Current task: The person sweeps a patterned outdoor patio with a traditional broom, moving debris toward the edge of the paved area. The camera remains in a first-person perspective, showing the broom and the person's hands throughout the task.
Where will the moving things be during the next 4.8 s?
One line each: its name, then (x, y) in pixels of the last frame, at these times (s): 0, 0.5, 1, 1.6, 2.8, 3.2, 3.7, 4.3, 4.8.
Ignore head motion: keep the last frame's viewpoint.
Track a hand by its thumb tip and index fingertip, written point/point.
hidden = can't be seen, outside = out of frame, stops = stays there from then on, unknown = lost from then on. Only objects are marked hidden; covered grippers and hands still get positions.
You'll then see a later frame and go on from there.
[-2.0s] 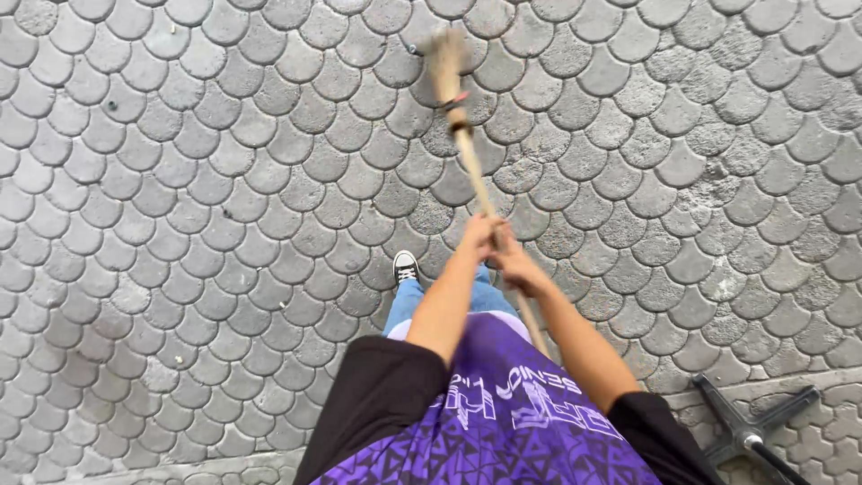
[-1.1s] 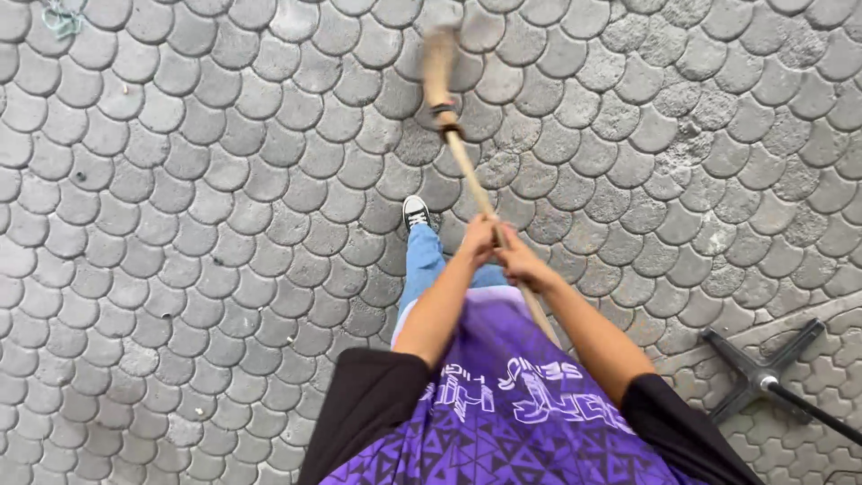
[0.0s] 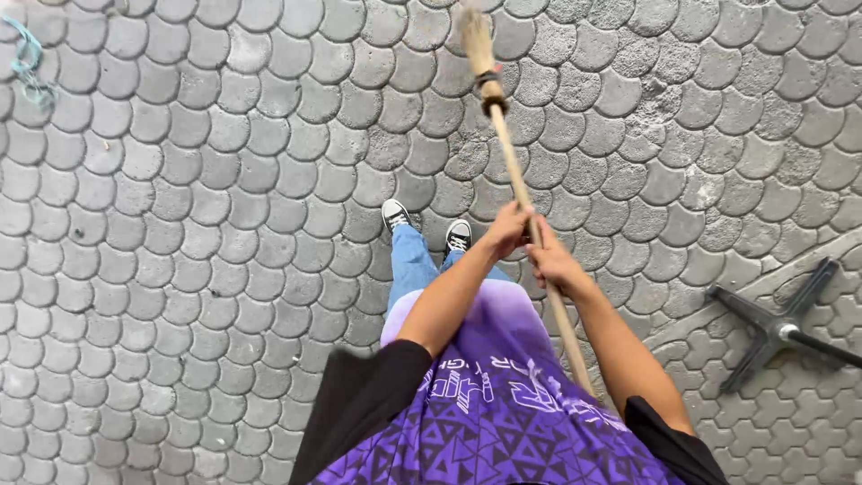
wooden-handled stick broom: (517, 182) (444, 165) (394, 157) (378, 114) (359, 36) (401, 23) outside outside outside
left hand: (533, 205)/(528, 203) (468, 185)/(463, 178) (427, 179)/(419, 176) (426, 142)/(421, 150) (397, 59)/(388, 60) (444, 62)/(434, 58) (510, 5)/(486, 8) outside outside
right hand: (527, 244)/(540, 213) (475, 224)/(476, 201) (424, 197)/(425, 184) (413, 157)/(415, 144) (428, 88)/(424, 67) (444, 76)/(443, 58) (507, 17)/(511, 7) (519, 8)/outside outside

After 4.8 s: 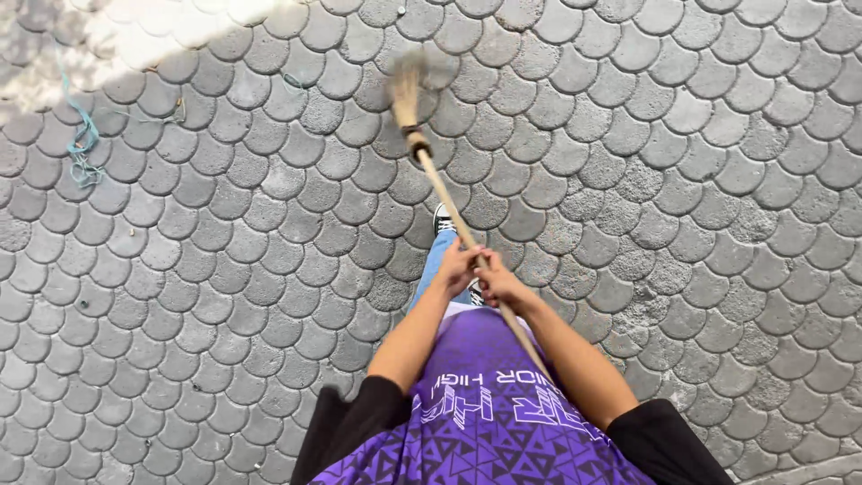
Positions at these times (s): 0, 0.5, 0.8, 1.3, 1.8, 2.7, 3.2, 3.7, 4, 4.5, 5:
wooden-handled stick broom: (454, 216) (536, 150) (417, 160) (554, 81) (478, 76) (538, 28) (453, 31) outside (417, 15) outside outside
left hand: (480, 246)/(471, 233) (548, 188)/(552, 193) (444, 194)/(444, 193) (536, 110)/(525, 124) (494, 99)/(490, 99) (552, 54)/(549, 55) (484, 60)/(480, 59) (522, 17)/(519, 18) (447, 43)/(442, 43) outside outside
right hand: (476, 271)/(481, 254) (540, 223)/(551, 204) (454, 232)/(454, 209) (558, 133)/(570, 114) (538, 135)/(529, 113) (572, 82)/(572, 61) (497, 79)/(493, 61) (518, 28)/(520, 12) (464, 63)/(459, 45) outside outside

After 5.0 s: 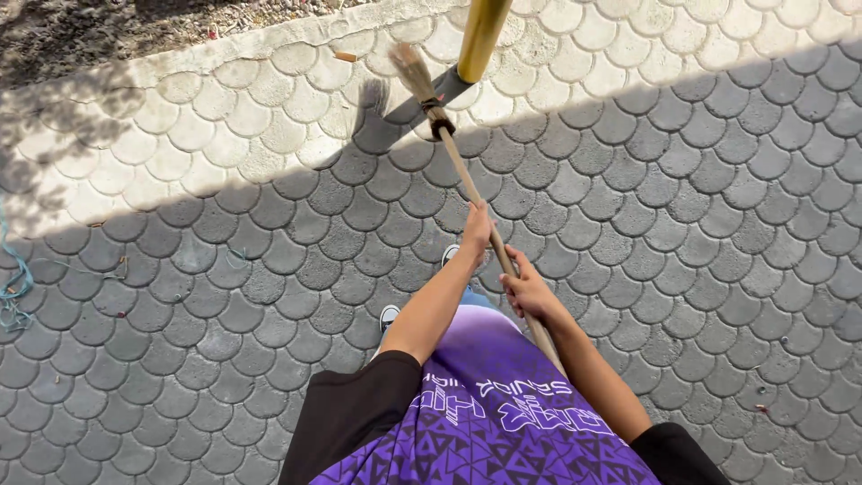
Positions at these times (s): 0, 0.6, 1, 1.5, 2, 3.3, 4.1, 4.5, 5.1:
wooden-handled stick broom: (478, 205) (449, 208) (491, 178) (497, 180) (472, 150) (412, 172) (418, 197) (382, 259) (326, 293)
left hand: (483, 200)/(471, 201) (447, 195)/(433, 202) (431, 212)/(424, 218) (501, 180)/(502, 183) (485, 159)/(485, 165) (433, 180)/(430, 180) (444, 199)/(426, 201) (418, 266)/(414, 266) (362, 294)/(356, 287)
right hand: (505, 278)/(506, 250) (490, 262)/(486, 235) (502, 218)/(504, 195) (515, 228)/(520, 203) (494, 213)/(499, 186) (453, 222)/(446, 193) (463, 249)/(456, 219) (420, 307)/(412, 278) (353, 344)/(349, 315)

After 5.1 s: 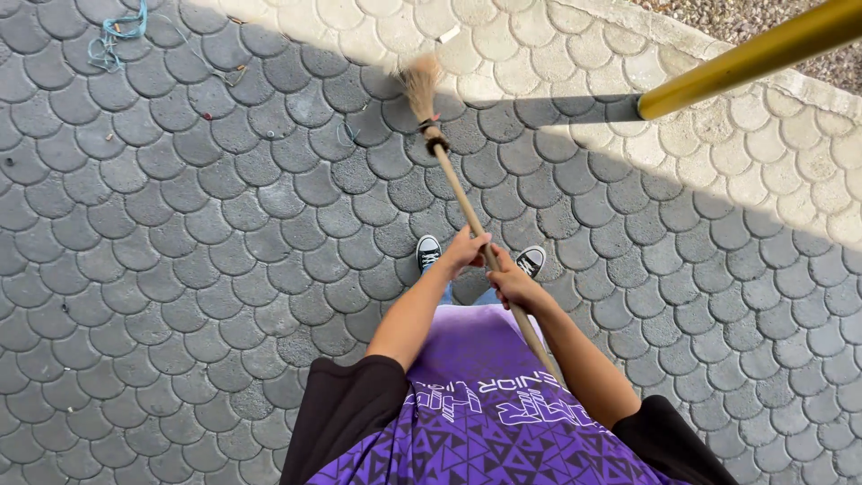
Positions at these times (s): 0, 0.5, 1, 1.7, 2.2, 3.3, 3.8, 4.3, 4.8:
wooden-handled stick broom: (470, 214) (500, 187) (454, 172) (495, 113) (514, 79) (418, 70) (388, 56) (341, 68) outside
left hand: (492, 235)/(479, 226) (514, 201)/(502, 194) (461, 176)/(456, 186) (480, 140)/(470, 157) (535, 92)/(525, 108) (418, 94)/(425, 118) (398, 69)/(414, 91) (360, 76)/(372, 86) (367, 10)/(370, 27)
right hand: (490, 274)/(492, 246) (511, 245)/(518, 216) (478, 217)/(477, 190) (518, 156)/(516, 142) (532, 132)/(534, 113) (429, 107)/(434, 87) (399, 86)/(407, 67) (358, 94)/(354, 72) (392, 2)/outside

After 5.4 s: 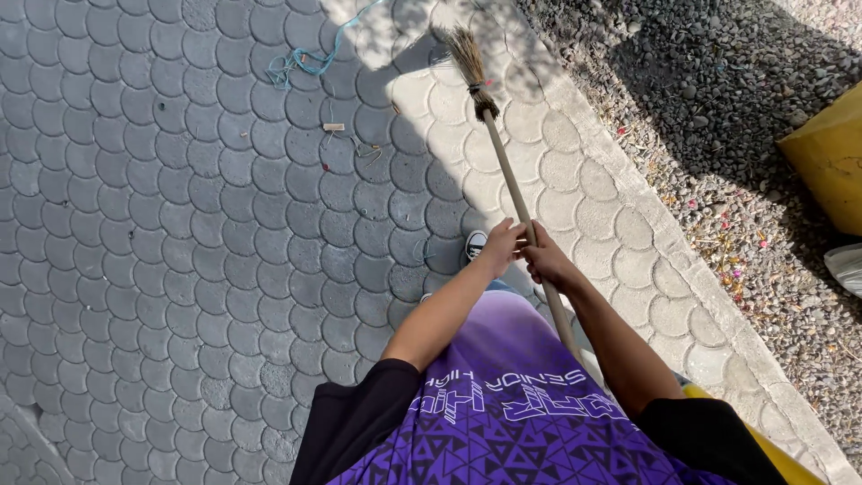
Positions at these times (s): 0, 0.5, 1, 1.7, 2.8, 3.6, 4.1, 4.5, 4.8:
wooden-handled stick broom: (519, 202) (480, 212) (416, 271) (386, 317) (286, 396) (279, 418) (272, 399) (301, 414) (289, 375)
left hand: (524, 222)/(512, 219) (497, 221)/(499, 227) (441, 279)/(440, 282) (400, 318)/(410, 323) (305, 407)/(299, 419) (294, 435)/(287, 451) (290, 414)/(290, 423) (311, 434)/(313, 438) (307, 395)/(309, 405)
right hand: (523, 250)/(530, 218) (493, 259)/(496, 228) (422, 322)/(428, 292) (385, 376)/(395, 344) (266, 466)/(292, 440) outside/(276, 468) (248, 467)/(266, 444) (268, 481)/(295, 458) (269, 439)/(288, 417)

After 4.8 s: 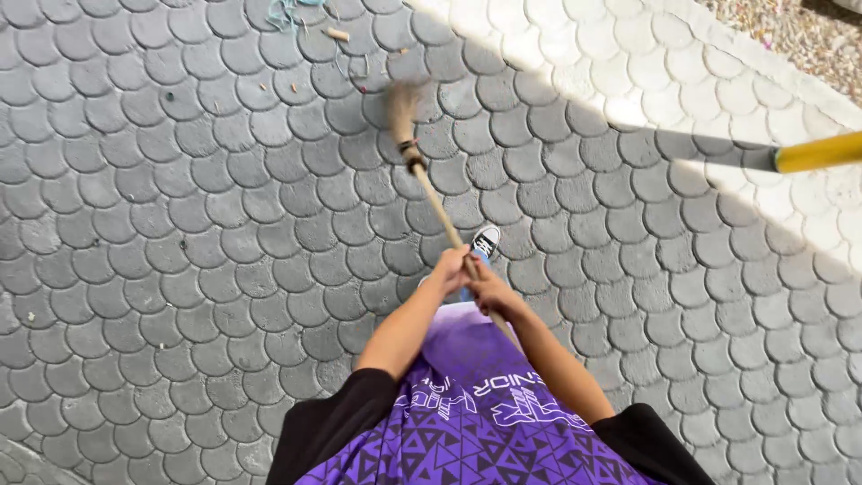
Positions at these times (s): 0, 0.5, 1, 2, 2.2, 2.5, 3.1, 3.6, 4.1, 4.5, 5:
wooden-handled stick broom: (448, 225) (518, 160) (481, 140) (520, 128) (469, 152) (502, 114) (393, 113) (475, 9) outside outside outside
left hand: (471, 247)/(477, 256) (532, 185)/(536, 192) (500, 160)/(501, 168) (534, 145)/(540, 156) (491, 173)/(495, 179) (516, 125)/(519, 132) (406, 115)/(411, 128) (447, 40)/(457, 53) outside/(441, 17) outside/(470, 5) outside
right hand: (464, 284)/(469, 263) (534, 220)/(536, 202) (507, 200)/(507, 181) (529, 182)/(537, 167) (488, 202)/(491, 187) (518, 162)/(521, 145) (411, 139)/(410, 129) (485, 45)/(491, 32) outside outside outside

